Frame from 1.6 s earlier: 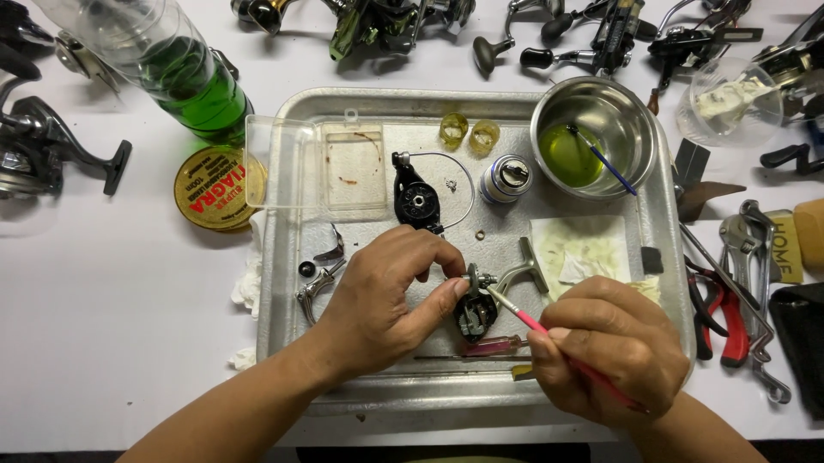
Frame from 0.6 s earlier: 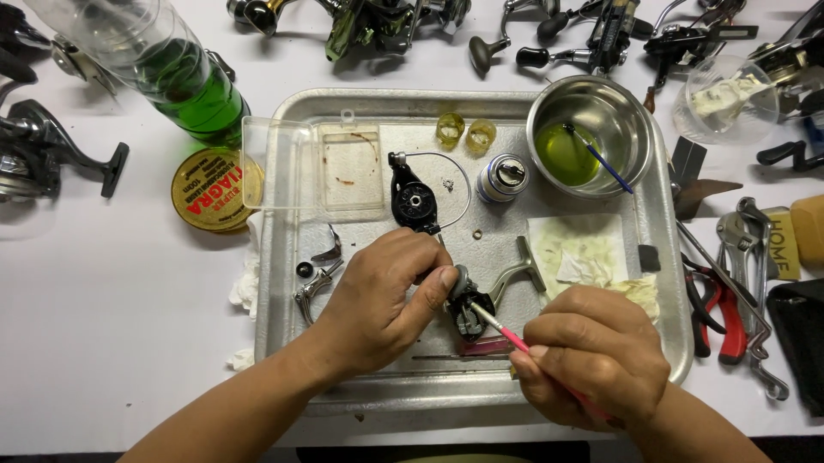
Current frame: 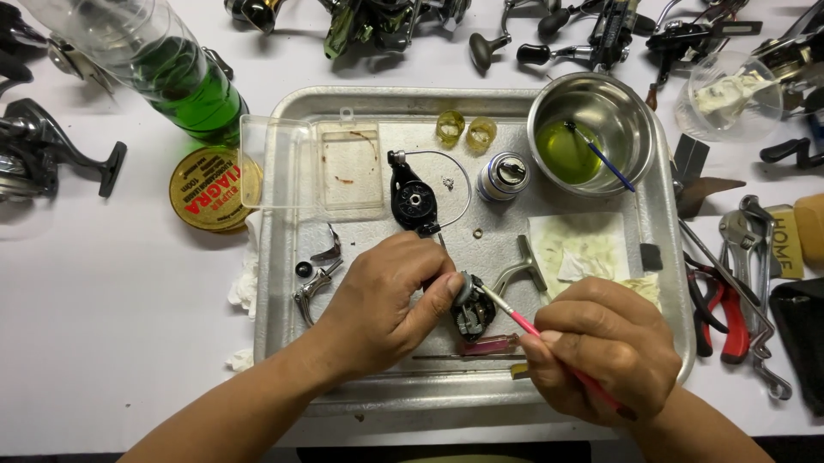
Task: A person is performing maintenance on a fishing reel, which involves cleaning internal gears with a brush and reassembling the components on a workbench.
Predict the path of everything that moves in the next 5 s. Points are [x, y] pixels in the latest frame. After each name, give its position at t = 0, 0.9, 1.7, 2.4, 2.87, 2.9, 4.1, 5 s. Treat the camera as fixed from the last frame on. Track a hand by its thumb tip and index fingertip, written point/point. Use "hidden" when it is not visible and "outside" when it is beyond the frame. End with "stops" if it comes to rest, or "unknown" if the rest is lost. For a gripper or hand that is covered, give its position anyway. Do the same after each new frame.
pink-handled brush: [551, 345] [549, 340] [552, 335] [547, 327] [547, 324] [547, 324] [599, 293] [667, 261]
round gray drive gear: [462, 287] [464, 289] [465, 292] [468, 302] [469, 302] [469, 302] [468, 303] hidden
left hand: [460, 278]/[441, 297] [460, 280]/[443, 300] [462, 284]/[440, 298] [465, 298]/[442, 303] [467, 300]/[447, 303] [467, 300]/[447, 303] [466, 299]/[445, 304] [465, 297]/[458, 292]
right hand: [528, 337]/[557, 350] [528, 328]/[555, 340] [532, 323]/[559, 335] [523, 317]/[548, 322] [518, 316]/[540, 319] [518, 316]/[540, 319] [583, 294]/[598, 283] [642, 269]/[676, 250]

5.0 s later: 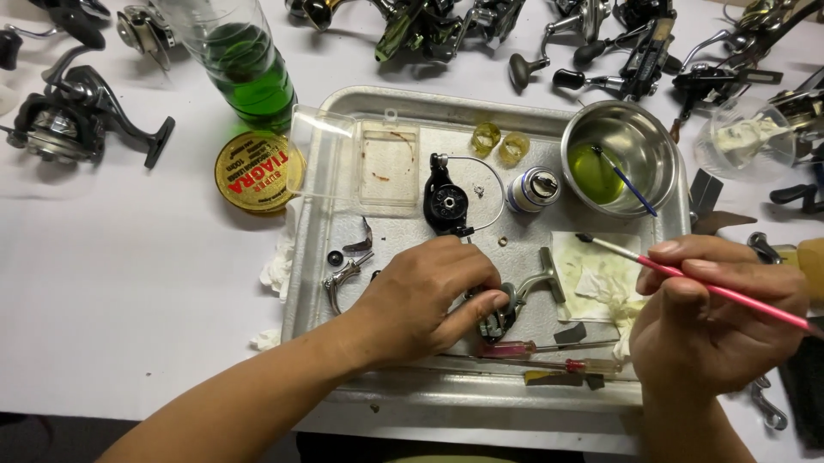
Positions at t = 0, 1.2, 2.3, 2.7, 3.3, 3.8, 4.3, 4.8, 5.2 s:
pink-handled brush: [698, 283] [429, 127] [442, 141] stops
black reel body with silver foot: [498, 316] [498, 316] [498, 316] [498, 316] [508, 306] [522, 309] [529, 311] stops
round gray drive gear: hidden [501, 298] [498, 270] [508, 263] [522, 314] [539, 324] [555, 327] [562, 325] [556, 316]
left hand: [503, 299]/[493, 294] [490, 301]/[489, 291] [492, 277]/[483, 273] [503, 263]/[493, 265] [523, 314]/[498, 311] [541, 321]/[514, 332] [556, 320]/[528, 333] [559, 316]/[534, 338] [553, 322]/[537, 287]
right hand: [682, 285]/[710, 272] [429, 142]/[430, 132] [541, 242]/[532, 234] [532, 306]/[525, 286] [550, 324]/[558, 317] [573, 322]/[584, 337] [592, 316]/[590, 338] [592, 318]/[591, 340] [581, 319]/[591, 327]

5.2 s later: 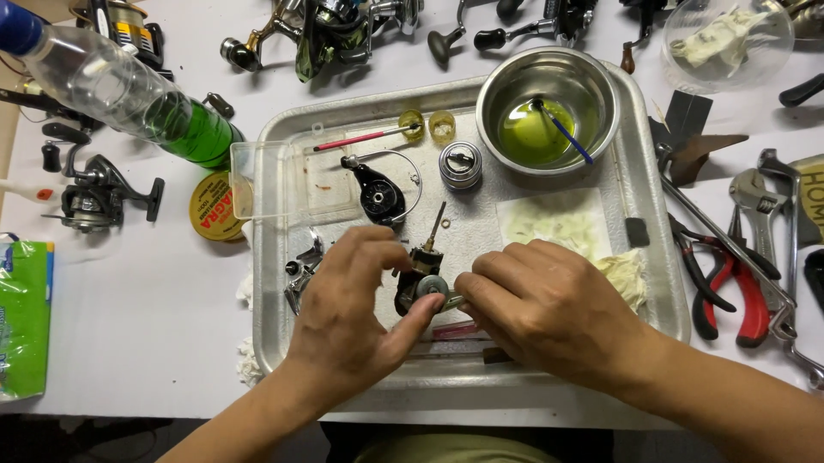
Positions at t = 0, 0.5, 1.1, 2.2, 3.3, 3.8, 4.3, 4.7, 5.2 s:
black reel body with silver foot: [420, 283] [421, 270] [406, 247] [409, 252] [424, 252] [426, 255] [420, 251] [417, 245] [424, 254]
round gray drive gear: [433, 289] [434, 284] [399, 252] [417, 250] [420, 253] [417, 257] [414, 255] [422, 248] [407, 259]
left hand: [436, 295]/[403, 264] [439, 284]/[439, 260] [423, 264]/[415, 232] [381, 245]/[409, 231] [404, 255]/[429, 230] [405, 253]/[433, 236] [397, 255]/[427, 229] [400, 262]/[421, 220] [402, 252]/[429, 234]
right hand: [456, 289]/[476, 294] [460, 278]/[461, 265] [401, 269]/[404, 248] [426, 257]/[427, 245] [436, 256]/[427, 256] [426, 261]/[422, 261] [426, 261]/[425, 249] [425, 254]/[430, 242] [421, 259]/[419, 257]

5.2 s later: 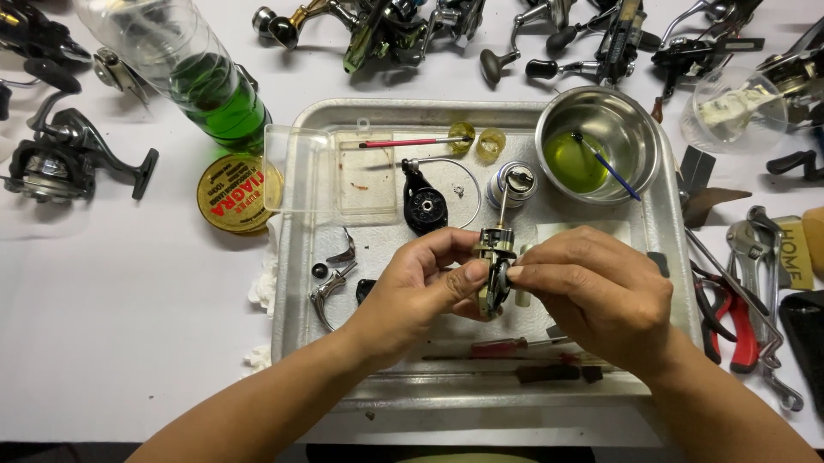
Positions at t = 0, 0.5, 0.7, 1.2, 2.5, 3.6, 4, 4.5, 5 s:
black reel body with silver foot: [494, 271] [491, 270] [491, 271] [492, 271] [492, 262] [474, 279] [466, 295] stops
round gray drive gear: [502, 277] [499, 277] [501, 277] [501, 279] [505, 271] [477, 285] [463, 300] stops
left hand: [483, 268]/[494, 251] [481, 265]/[492, 257] [480, 265]/[492, 258] [478, 269]/[485, 250] [487, 288]/[483, 242] [464, 260]/[480, 254] [457, 265]/[480, 274] stops
right hand: [522, 278]/[515, 276] [514, 277]/[513, 271] [510, 274]/[514, 268] [509, 278]/[516, 272] [513, 270]/[525, 265] [533, 263]/[545, 252] [509, 283]/[514, 275] [504, 287]/[508, 279] [502, 292]/[509, 276]

